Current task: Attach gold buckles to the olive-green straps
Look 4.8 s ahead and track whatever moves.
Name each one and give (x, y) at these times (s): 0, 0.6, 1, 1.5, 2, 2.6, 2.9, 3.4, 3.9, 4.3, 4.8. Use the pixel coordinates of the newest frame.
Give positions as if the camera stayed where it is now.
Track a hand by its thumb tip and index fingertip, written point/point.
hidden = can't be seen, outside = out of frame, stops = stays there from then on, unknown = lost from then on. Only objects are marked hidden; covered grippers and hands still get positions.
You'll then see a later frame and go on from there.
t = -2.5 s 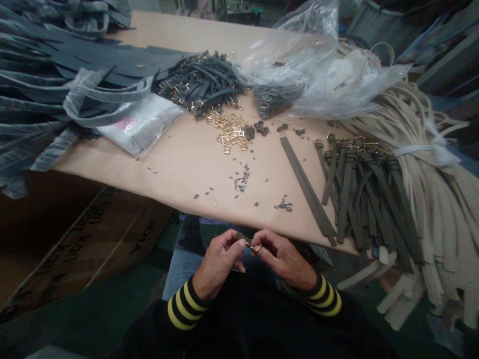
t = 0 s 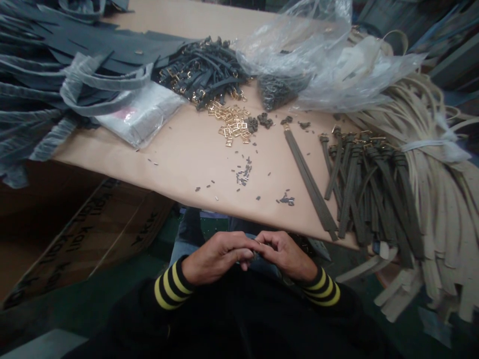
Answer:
olive-green strap: hidden (258, 242) (260, 243) (260, 244) (258, 245) (259, 249) (249, 240) (249, 254) (252, 249) stops
gold buckle: hidden (252, 242) (253, 242) (253, 244) (252, 244) (253, 248) (250, 241) (250, 251) (249, 250) (248, 251) (240, 245)
left hand: (251, 251)/(265, 255) (252, 247)/(253, 251) (254, 247)/(251, 250) (250, 247)/(249, 250) (250, 248)/(247, 253) (251, 249)/(250, 253) (251, 245)/(247, 237) (252, 243)/(241, 244) (253, 243)/(239, 247) (254, 252)/(241, 251) (255, 250)/(236, 249)
right hand: (253, 245)/(258, 256) (256, 242)/(255, 250) (254, 244)/(256, 252) (255, 245)/(256, 253) (257, 246)/(256, 254) (256, 254)/(250, 260) (255, 245)/(249, 252) (252, 251)/(251, 250) (253, 251)/(256, 252) (258, 253)/(261, 255) (250, 252)/(257, 253)

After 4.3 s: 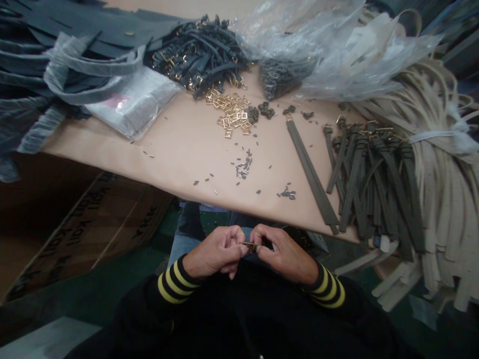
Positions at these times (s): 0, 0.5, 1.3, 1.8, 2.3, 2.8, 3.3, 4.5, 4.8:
olive-green strap: (252, 246) (253, 243) (255, 177) (255, 163) (250, 171) (257, 176) (260, 177) (249, 174) (267, 180)
gold buckle: (248, 245) (239, 240) (224, 187) (220, 184) hidden hidden hidden (231, 216) (231, 218)
small olive keeper loop: hidden hidden hidden (263, 109) (255, 162) (245, 196) (241, 198) (241, 210) (240, 209)
left hand: (254, 248)/(241, 246) (255, 245)/(235, 243) (241, 182)/(234, 195) (233, 175)/(229, 190) (233, 182)/(229, 192) (232, 192)/(230, 205) (235, 195)/(235, 207) (242, 216)/(242, 213) (238, 218)/(240, 215)
right hand: (258, 248)/(261, 250) (250, 247)/(257, 247) (257, 169)/(253, 170) (266, 113)/(263, 116) (259, 161)/(250, 164) (250, 196)/(243, 194) (246, 203)/(238, 197) (250, 209)/(248, 206) (246, 209)/(236, 204)

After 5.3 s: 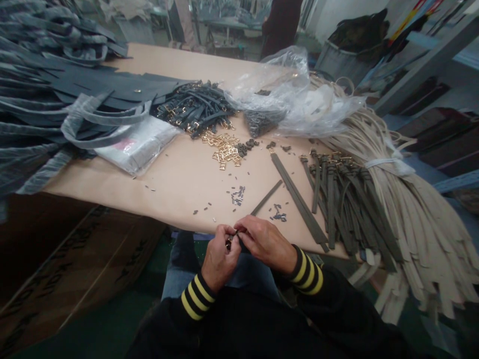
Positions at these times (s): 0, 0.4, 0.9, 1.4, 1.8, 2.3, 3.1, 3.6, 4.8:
olive-green strap: (259, 207) (255, 204) (257, 242) (254, 253) (243, 258) (279, 220) hidden hidden hidden
gold buckle: (228, 242) (225, 242) (223, 253) (228, 259) (228, 262) (265, 214) hidden hidden hidden
olive-green strap: (300, 198) (300, 198) (300, 198) (300, 198) (300, 198) (300, 198) (297, 196) (244, 232) (235, 249)
small olive keeper loop: (238, 234) (237, 233) (242, 247) (244, 256) (241, 258) (273, 217) hidden hidden hidden
left hand: (236, 238)/(235, 236) (234, 236)/(234, 235) (238, 248)/(235, 251) (240, 256)/(239, 259) (237, 247)/(239, 254) (250, 222)/(249, 205) (231, 197)/(232, 197) (234, 216)/(234, 233) (232, 256)/(233, 256)
right hand: (242, 234)/(236, 233) (245, 229)/(238, 227) (258, 249)/(261, 248) (251, 258)/(256, 266) (246, 262)/(250, 270) (284, 222)/(292, 234) (283, 165)/(284, 166) (248, 240)/(254, 238) (235, 259)/(236, 255)

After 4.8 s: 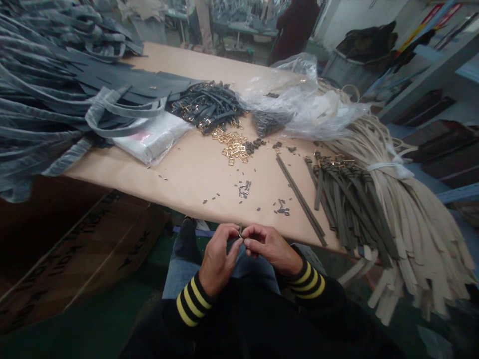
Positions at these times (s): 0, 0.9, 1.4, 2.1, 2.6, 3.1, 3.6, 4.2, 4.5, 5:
olive-green strap: (242, 234) (239, 240) (240, 244) (275, 214) (271, 206) (278, 210) (267, 194) (260, 214) (257, 209) (259, 199)
small olive keeper loop: hidden hidden hidden hidden hidden (252, 141) (245, 184) (250, 200) (253, 210) (253, 199)
left hand: (239, 240)/(241, 240) (234, 230)/(232, 234) (229, 227)/(227, 232) (241, 191)/(242, 195) (251, 150)/(252, 155) (252, 151)/(253, 150) (246, 186)/(245, 183) (253, 216)/(255, 212) (251, 205)/(247, 210) (252, 192)/(248, 204)
right hand: (243, 243)/(243, 240) (241, 244)/(241, 242) (246, 255)/(238, 246) (257, 192)/(255, 200) (259, 185)/(254, 193) (261, 185)/(258, 193) (262, 193)/(258, 201) (258, 216)/(266, 229) (255, 213)/(258, 223) (256, 204)/(256, 212)

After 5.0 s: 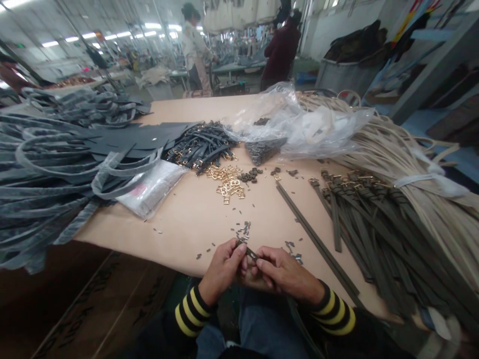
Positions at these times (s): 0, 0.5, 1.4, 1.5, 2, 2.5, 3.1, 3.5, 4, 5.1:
olive-green strap: (255, 257) (260, 243) (260, 248) (257, 254) (259, 278) (247, 293) (251, 301) (252, 302) (249, 297) (259, 323)
gold buckle: hidden hidden (242, 243) (242, 260) (244, 293) (244, 316) (237, 305) (242, 314) stops
small olive keeper loop: (251, 254) (258, 241) (259, 246) (257, 254) (262, 284) (252, 298) (255, 307) (255, 306) hidden hidden
left hand: (248, 245)/(246, 262) (229, 206)/(231, 208) (238, 244)/(236, 245) (240, 258)/(238, 260) (242, 289)/(242, 296) (244, 318)/(245, 330) (240, 310)/(240, 320) (245, 315)/(243, 324) (240, 311)/(240, 321) (238, 309)/(237, 317)
right hand: (254, 262)/(256, 272) (260, 246)/(262, 257) (258, 253)/(264, 266) (255, 261)/(263, 274) (247, 291)/(255, 299) (242, 308)/(253, 320) (239, 316)/(249, 324) (242, 315)/(253, 328) (248, 301)/(252, 311) (259, 324)/(267, 330)

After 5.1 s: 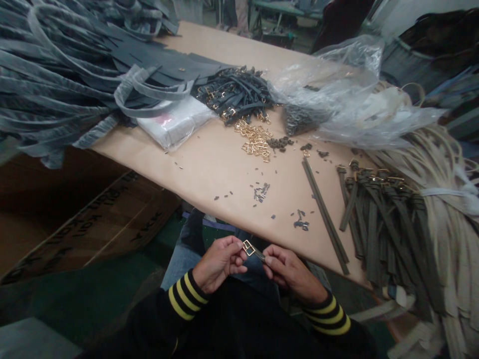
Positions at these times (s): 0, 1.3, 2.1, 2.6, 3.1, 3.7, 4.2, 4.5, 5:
olive-green strap: (261, 256) (247, 252) (246, 257) (245, 253) (244, 251) (242, 251) (244, 251) (247, 251) (251, 255)
gold buckle: (249, 247) (257, 257) (255, 260) (254, 262) (253, 261) (254, 262) (253, 258) (252, 254) (258, 258)
left hand: (245, 243)/(243, 248) (260, 255)/(258, 269) (258, 261)/(251, 265) (253, 254)/(249, 261) (253, 253)/(248, 258) (252, 251)/(247, 260) (254, 255)/(250, 262) (249, 255)/(251, 254) (251, 260)/(259, 256)
right hand: (263, 256)/(265, 263) (258, 253)/(253, 256) (252, 260)/(252, 259) (253, 261)/(253, 259) (253, 259)/(255, 257) (255, 264)/(254, 262) (252, 258)/(254, 257) (253, 254)/(260, 258) (254, 257)/(257, 265)

